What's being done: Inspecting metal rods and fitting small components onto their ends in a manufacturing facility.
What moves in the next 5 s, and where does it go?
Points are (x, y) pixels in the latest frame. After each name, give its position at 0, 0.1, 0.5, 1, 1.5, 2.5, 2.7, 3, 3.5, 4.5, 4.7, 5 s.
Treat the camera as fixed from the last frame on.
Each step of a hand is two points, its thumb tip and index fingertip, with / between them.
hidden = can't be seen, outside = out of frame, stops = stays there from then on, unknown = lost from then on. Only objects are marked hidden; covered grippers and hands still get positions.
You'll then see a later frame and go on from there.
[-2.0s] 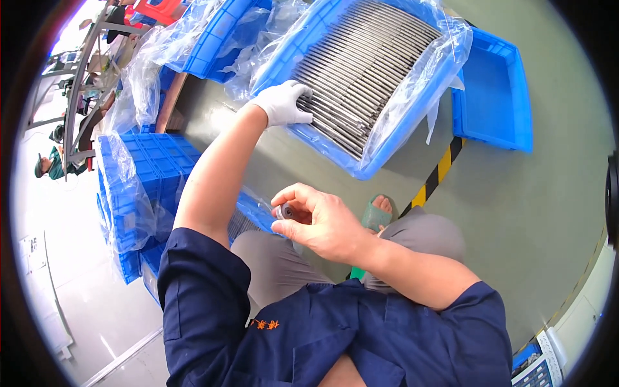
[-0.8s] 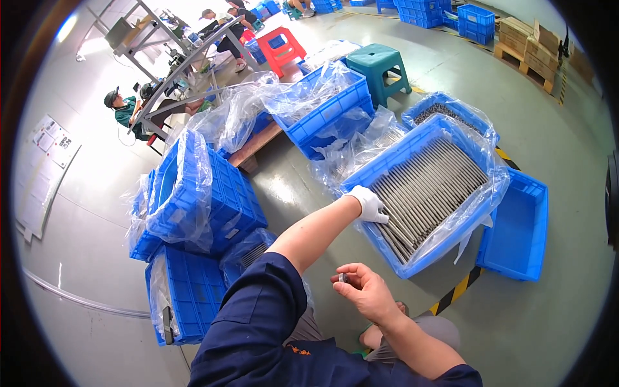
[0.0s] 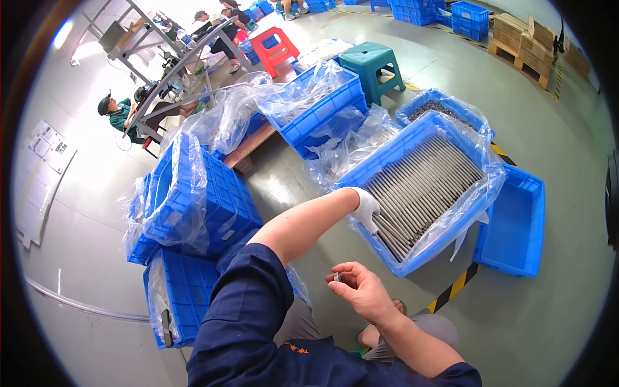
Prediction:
bunch of steel rods: (393, 230) (396, 229) (395, 227) (397, 228) (387, 214) (392, 214) (367, 186) (263, 240) (205, 294) (211, 303) (211, 301) (210, 295)
small metal ring gauge: (338, 277) (340, 277) (340, 277) (334, 278) (329, 279) (319, 279) (312, 279) hidden hidden hidden hidden hidden
left hand: (375, 232)/(372, 218) (373, 233)/(374, 218) (370, 223)/(375, 218) (383, 214)/(382, 213) (364, 194)/(367, 192) (371, 206)/(372, 202) (353, 201)/(352, 196) (278, 253)/(289, 256) (230, 305)/(241, 304) (231, 312)/(242, 310) stops

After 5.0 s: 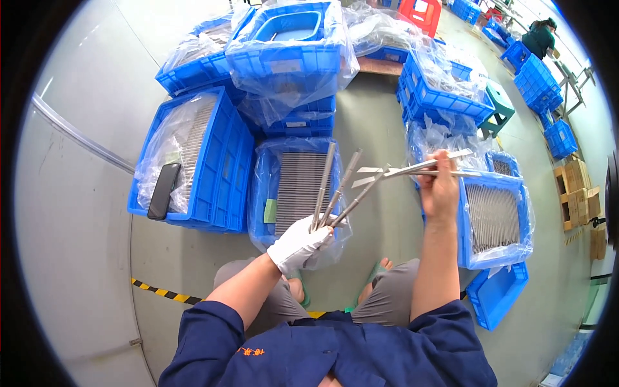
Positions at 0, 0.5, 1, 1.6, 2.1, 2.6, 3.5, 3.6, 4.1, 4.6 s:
bunch of steel rods: (343, 193) (317, 205) (335, 237) (359, 288) (339, 254) (356, 205) (330, 188) stops
small metal ring gauge: hidden hidden hidden hidden (384, 217) hidden hidden hidden (405, 163) (396, 170)
left hand: (335, 229)/(337, 232) (321, 207)/(329, 214) (354, 256)/(356, 255) (367, 315)/(373, 310) (357, 267)/(360, 271) (302, 205)/(328, 205) (325, 212)/(333, 215) (325, 214)/(332, 217) (324, 215)/(326, 216) (325, 216)/(326, 218)
right hand: (436, 154)/(427, 156) (310, 246)/(312, 233) (379, 174)/(369, 169) (322, 235)/(319, 251) (379, 194)/(357, 193) (371, 168)/(365, 180) (355, 218)/(336, 203) (352, 225)/(331, 215) (407, 163)/(399, 149) (393, 172)/(388, 155)

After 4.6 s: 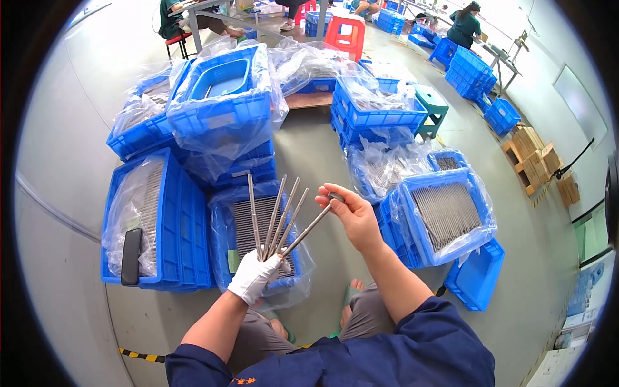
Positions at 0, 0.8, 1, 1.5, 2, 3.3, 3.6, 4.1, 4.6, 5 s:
bunch of steel rods: (277, 229) (279, 231) (269, 222) (290, 239) (293, 241) (288, 244) (286, 243) (293, 240) (290, 243) (289, 244)
small metal ring gauge: (336, 198) (304, 230) (312, 222) (337, 208) (338, 212) (304, 238) (333, 208) (331, 202) (331, 208) (333, 211)
left hand: (281, 256)/(284, 257) (285, 255)/(288, 257) (273, 246)/(277, 250) (287, 263)/(290, 270) (284, 266)/(288, 270) (285, 265)/(290, 271) (283, 264)/(286, 270) (281, 261)/(280, 256) (279, 258)/(278, 260) (278, 259)/(274, 260)
right hand: (334, 201)/(326, 187) (305, 230)/(298, 213) (316, 226)/(304, 210) (345, 201)/(329, 199) (340, 212)/(331, 205) (305, 244)/(301, 231) (336, 204)/(328, 201) (336, 192)/(327, 193) (334, 202)/(326, 199) (337, 205)/(329, 203)

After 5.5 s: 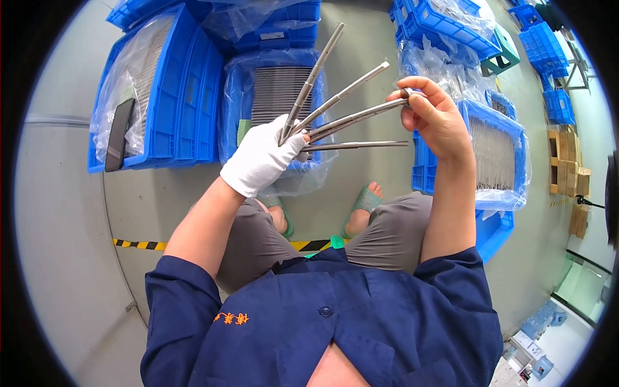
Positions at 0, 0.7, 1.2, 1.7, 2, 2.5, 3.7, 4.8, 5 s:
bunch of steel rods: (327, 118) (326, 116) (315, 120) (317, 119) (314, 118) (326, 127) (350, 167) (353, 158) (348, 170)
small metal ring gauge: (407, 97) (402, 87) (426, 87) (394, 96) (356, 109) (432, 80) (424, 105) (368, 128) (421, 108)
left hand: (307, 135)/(302, 137) (306, 138)/(301, 140) (294, 136)/(290, 138) (297, 135)/(292, 137) (301, 134)/(295, 134) (302, 139)/(297, 147) (319, 171)/(312, 186) (325, 169)/(321, 183) (325, 177)/(321, 189)
right hand: (411, 96)/(400, 85) (401, 93)/(395, 76) (418, 94)/(413, 80) (393, 103)/(387, 89) (360, 112)/(353, 95) (432, 83)/(421, 68) (428, 118)/(414, 85) (371, 141)/(358, 110) (414, 130)/(402, 98)

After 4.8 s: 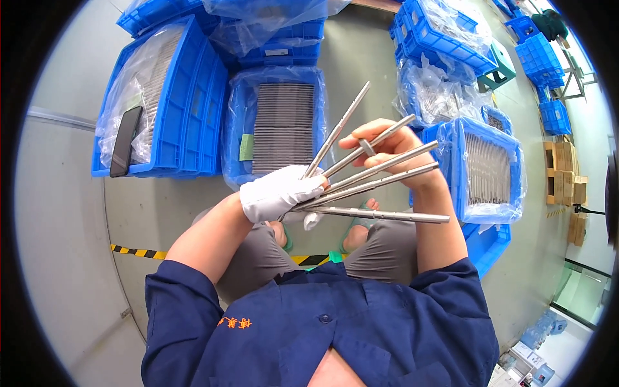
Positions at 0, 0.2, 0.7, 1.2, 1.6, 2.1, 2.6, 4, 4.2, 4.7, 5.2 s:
bunch of steel rods: (353, 176) (348, 188) (362, 218) (364, 210) (354, 162) (326, 171) (361, 134) (328, 120) stops
small metal ring gauge: (368, 148) (417, 129) (408, 121) (361, 158) (417, 114) hidden hidden (403, 104) (399, 108) (368, 121) (410, 96)
left hand: (326, 187)/(322, 200) (326, 194)/(322, 205) (336, 223)/(325, 231) (339, 217)/(328, 228) (323, 201)/(337, 204) (326, 178)/(325, 192) (302, 125)/(330, 139) (318, 160)/(317, 160) (322, 162)/(321, 160) (322, 158)/(326, 155) (312, 147)/(312, 151)
right hand: (371, 161)/(358, 131) (411, 151)/(400, 120) (415, 129)/(397, 109) (366, 173)/(349, 146) (426, 108)/(428, 105) (318, 167)/(315, 161) (345, 122)/(348, 131) (403, 107)/(397, 85) (393, 110)/(392, 90) (369, 125)/(367, 102) (413, 100)/(406, 85)

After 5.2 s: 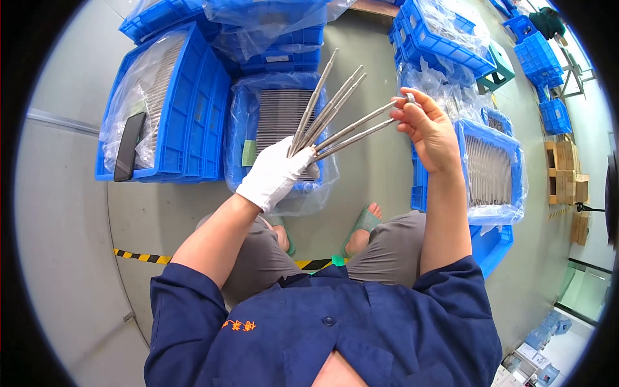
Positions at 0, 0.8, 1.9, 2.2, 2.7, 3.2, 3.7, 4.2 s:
bunch of steel rods: (330, 121) (327, 122) (344, 149) (341, 157) (336, 150) (335, 152) (331, 148) (332, 148)
small metal ring gauge: (409, 101) (358, 132) (380, 133) (372, 136) (395, 111) (379, 128) (349, 136) (380, 120)
left hand: (314, 152)/(314, 156) (312, 151)/(310, 150) (322, 168)/(319, 170) (321, 169)/(324, 173) (317, 167)/(315, 165) (314, 170)/(309, 168) (313, 164)/(310, 159) (313, 166)/(308, 166)
right hand: (412, 105)/(406, 90) (356, 139)/(351, 125) (374, 149)/(364, 126) (370, 145)/(360, 125) (402, 109)/(393, 100) (377, 132)/(371, 120) (349, 136)/(346, 127) (376, 118)/(368, 112)

